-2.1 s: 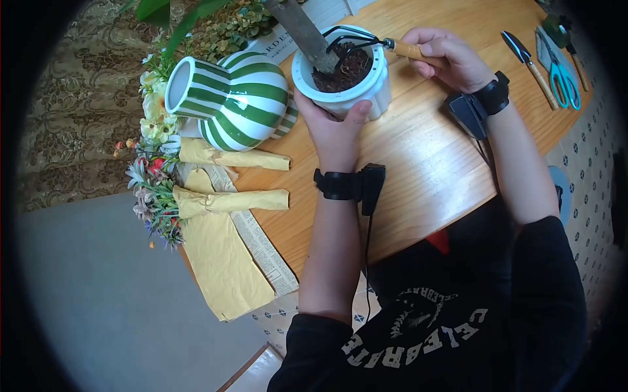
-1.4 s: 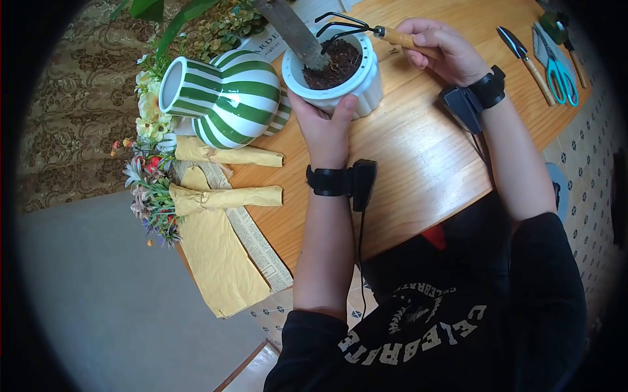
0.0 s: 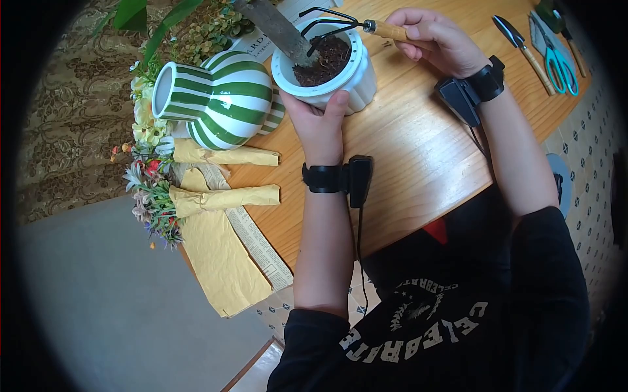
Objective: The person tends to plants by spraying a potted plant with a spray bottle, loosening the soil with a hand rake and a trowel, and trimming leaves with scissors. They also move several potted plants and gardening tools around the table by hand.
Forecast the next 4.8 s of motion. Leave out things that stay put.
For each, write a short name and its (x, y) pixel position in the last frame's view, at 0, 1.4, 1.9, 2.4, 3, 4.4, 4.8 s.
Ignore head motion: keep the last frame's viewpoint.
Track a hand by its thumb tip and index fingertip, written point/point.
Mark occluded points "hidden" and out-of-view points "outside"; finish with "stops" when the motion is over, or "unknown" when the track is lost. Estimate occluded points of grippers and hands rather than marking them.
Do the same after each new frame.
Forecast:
white pot with thick-stemmed plant: (324, 69) (323, 67) (328, 62) (329, 61) (332, 56) (327, 43) (327, 43)
hand rake with wooden handle: (372, 26) (377, 3) outside (374, 6) outside outside outside
left hand: (349, 91)/(295, 65) (351, 92)/(293, 64) (357, 93)/(298, 64) (356, 93)/(309, 69) (371, 81)/(315, 60) (361, 68)/(290, 54) unknown
right hand: (405, 28)/(384, 29) (415, 14)/(394, 10) outside outside outside outside outside

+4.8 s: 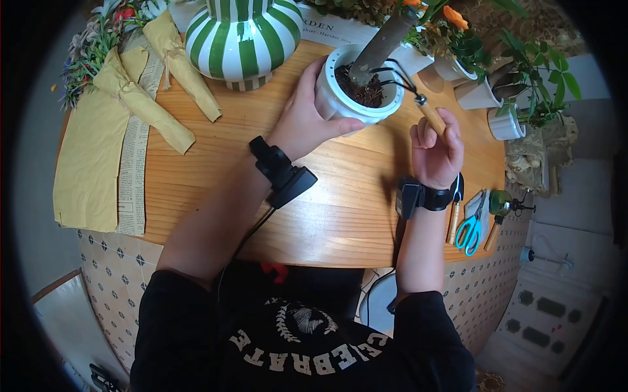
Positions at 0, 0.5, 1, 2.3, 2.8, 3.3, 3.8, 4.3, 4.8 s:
hand rake with wooden handle: (422, 101) (432, 100) (427, 101) (420, 105) (409, 103) (407, 100) (409, 101) stops
right hand: (456, 131)/(439, 110) (465, 130)/(450, 113) (461, 129)/(445, 112) (454, 131)/(440, 115) (435, 120)/(423, 110) (418, 117)/(400, 115) (422, 115)/(403, 115) (425, 117)/(410, 116) (426, 116)/(412, 115)

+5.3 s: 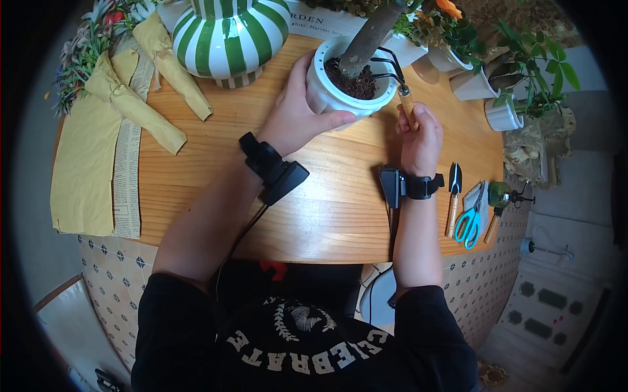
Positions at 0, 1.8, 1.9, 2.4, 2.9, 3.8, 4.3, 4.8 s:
hand rake with wooden handle: (404, 91) (407, 89) (410, 89) (407, 89) (411, 88) (413, 80) (406, 84) (412, 86)
right hand: (420, 106)/(405, 107) (422, 106)/(408, 106) (424, 106)/(410, 105) (422, 105)/(409, 105) (423, 107)/(412, 101) (433, 107)/(422, 106) (428, 110)/(418, 103) (439, 112)/(426, 102)

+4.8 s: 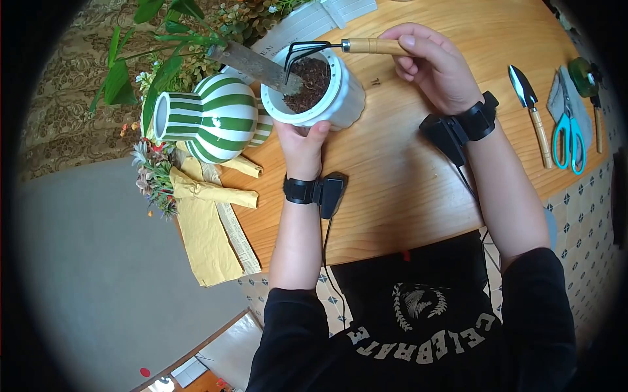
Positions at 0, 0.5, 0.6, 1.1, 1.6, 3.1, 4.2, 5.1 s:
hand rake with wooden handle: (348, 45) (351, 55) (354, 58) (351, 48) (351, 46) (360, 47) (357, 48) (352, 50)
right hand: (403, 40)/(383, 43) (404, 43)/(384, 43) (406, 42)/(387, 42) (401, 44)/(380, 42) (397, 41)/(385, 45) (410, 36)/(395, 38) (412, 35)/(393, 37) (406, 39)/(388, 39)

